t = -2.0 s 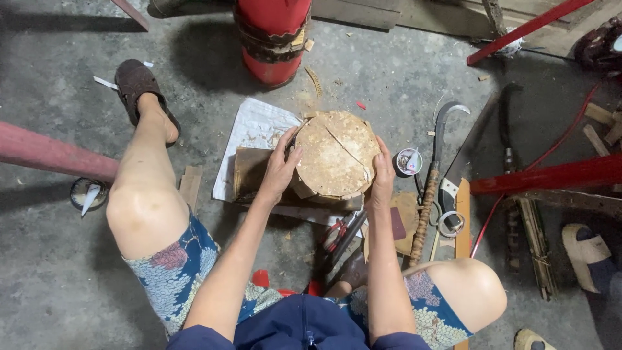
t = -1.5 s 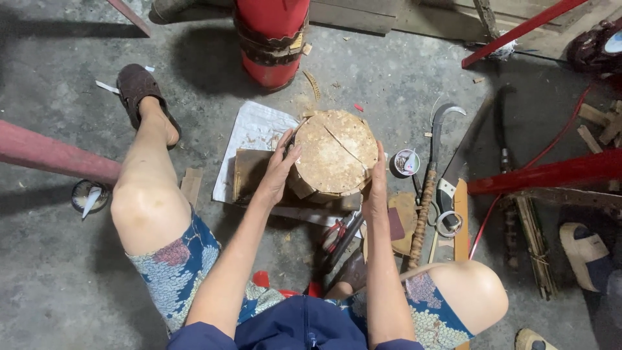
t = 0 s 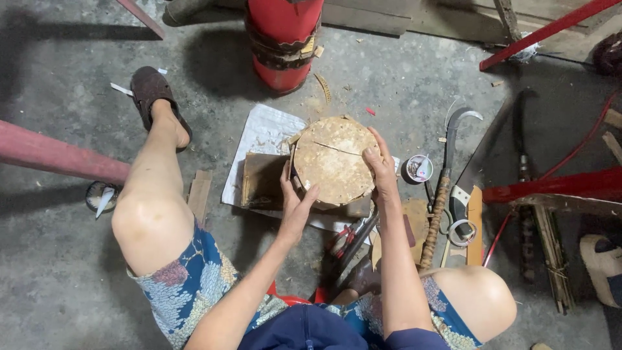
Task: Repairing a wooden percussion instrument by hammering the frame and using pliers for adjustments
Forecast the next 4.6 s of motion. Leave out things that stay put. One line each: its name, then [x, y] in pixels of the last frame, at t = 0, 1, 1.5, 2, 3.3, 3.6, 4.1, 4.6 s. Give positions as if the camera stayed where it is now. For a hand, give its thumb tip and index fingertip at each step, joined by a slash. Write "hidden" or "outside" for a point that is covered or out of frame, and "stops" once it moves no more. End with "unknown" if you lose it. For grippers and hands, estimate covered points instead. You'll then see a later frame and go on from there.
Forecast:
left hand: [320, 186]/[288, 162] [314, 196]/[319, 187] [317, 196]/[320, 188] [320, 189]/[319, 187] [316, 195]/[317, 188] stops
right hand: [369, 148]/[373, 130] [367, 145]/[370, 128] [368, 146]/[372, 129] [367, 146]/[372, 129] [364, 149]/[380, 125] [316, 192]/[322, 176] [318, 202]/[319, 193] [319, 204]/[318, 196]

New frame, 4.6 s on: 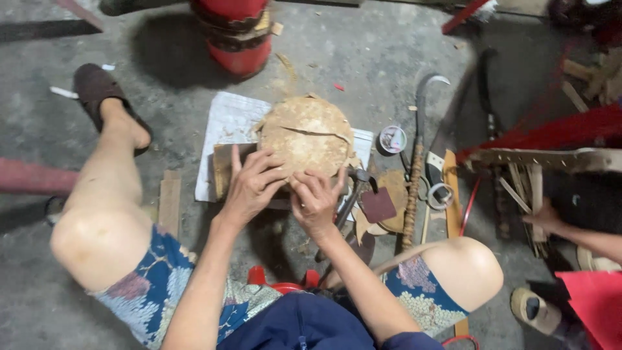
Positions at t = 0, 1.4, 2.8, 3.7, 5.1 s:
right hand: [292, 188]/[289, 181] [391, 147]/[390, 147] [374, 117]/[376, 119] [372, 127]/[377, 121] [388, 147]/[388, 148]

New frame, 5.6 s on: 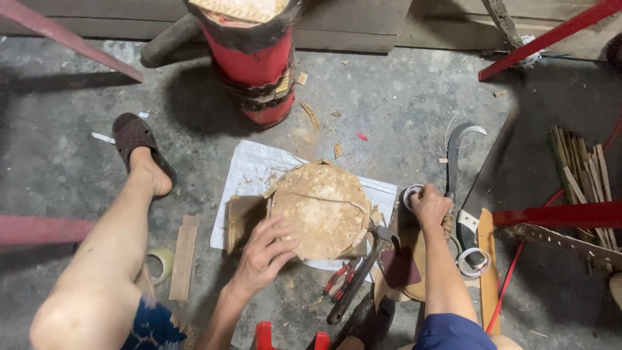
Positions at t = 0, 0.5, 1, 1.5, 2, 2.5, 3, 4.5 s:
small nail: hidden [441, 157] [311, 248] [295, 252] [294, 249] [298, 242] [298, 244] [294, 245]
left hand: [294, 253]/[297, 243] [299, 251]/[301, 234] [299, 254]/[298, 246] [298, 251]/[295, 246] [300, 249]/[297, 245] [299, 249]/[299, 240] [272, 238]/[286, 234] [287, 242]/[292, 245]
right hand: [418, 194]/[423, 194] [444, 159]/[446, 153] [311, 246]/[312, 241] [297, 251]/[296, 249] [299, 247]/[299, 248] stops

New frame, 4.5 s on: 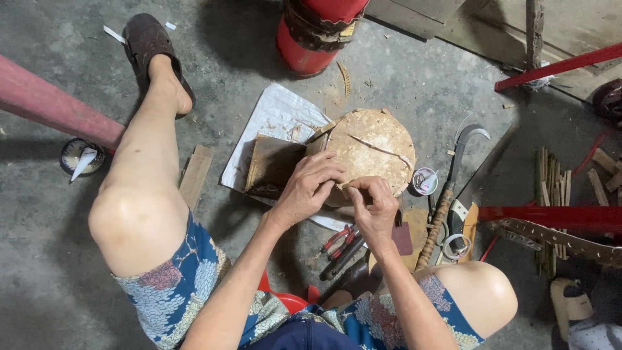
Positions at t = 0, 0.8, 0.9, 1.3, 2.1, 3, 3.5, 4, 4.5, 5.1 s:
round wooden drum frame: [369, 153] [369, 153] [369, 153] [368, 154] [369, 155] [372, 158] [370, 161] stops
claw hammer with dark handle: [346, 255] [346, 255] [346, 255] [346, 255] [346, 255] [346, 255] [360, 234] [382, 242] [439, 254] [420, 242]
left hand: [335, 182]/[342, 184] [340, 188]/[346, 186] [341, 188]/[346, 187] [341, 191]/[346, 186] [342, 193]/[345, 186] [347, 188]/[346, 186] [346, 191]/[344, 189] [342, 201]/[339, 200] stops
right hand: [348, 186]/[350, 188] [348, 185]/[349, 187] [347, 186]/[349, 187] [348, 185]/[349, 188] [352, 190]/[344, 186] [460, 200]/[466, 193] [353, 231]/[367, 232] [379, 228]/[386, 226] [426, 222]/[430, 229] [401, 212]/[400, 202]

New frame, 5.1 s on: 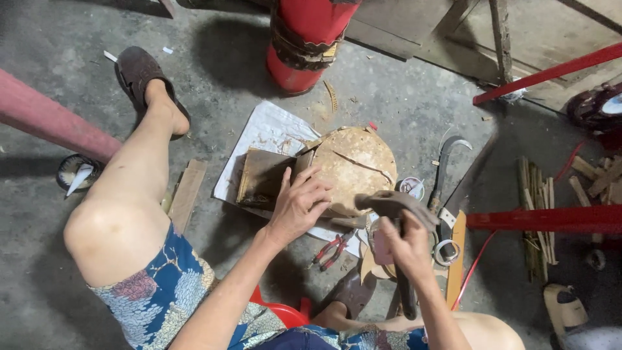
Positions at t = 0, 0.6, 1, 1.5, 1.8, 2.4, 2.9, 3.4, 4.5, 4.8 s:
claw hammer with dark handle: [400, 238] [378, 230] [382, 228] [386, 232] [395, 227] [396, 225] [401, 227] [399, 226] [381, 264] [385, 262]
right hand: [384, 213]/[383, 205] [346, 214]/[344, 202] [355, 216]/[353, 203] [359, 217]/[355, 207] [371, 218]/[373, 204] [372, 211]/[374, 198] [377, 216]/[379, 203] [364, 212]/[367, 199] [366, 234]/[378, 240] [431, 244]/[433, 242]

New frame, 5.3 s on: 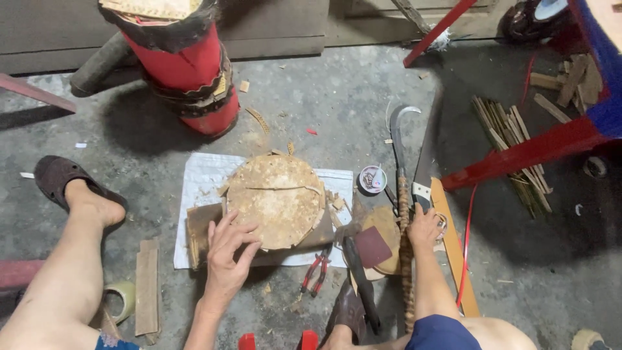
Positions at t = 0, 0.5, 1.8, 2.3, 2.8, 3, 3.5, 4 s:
claw hammer with dark handle: [359, 273] [359, 273] [359, 273] [359, 273] [359, 273] [359, 273] [351, 273] [431, 220]
metal scissors: [403, 214] [403, 219] [587, 257] hidden hidden hidden hidden hidden
right hand: [416, 223]/[417, 205] [412, 223]/[417, 214] [598, 257]/[607, 272] unknown

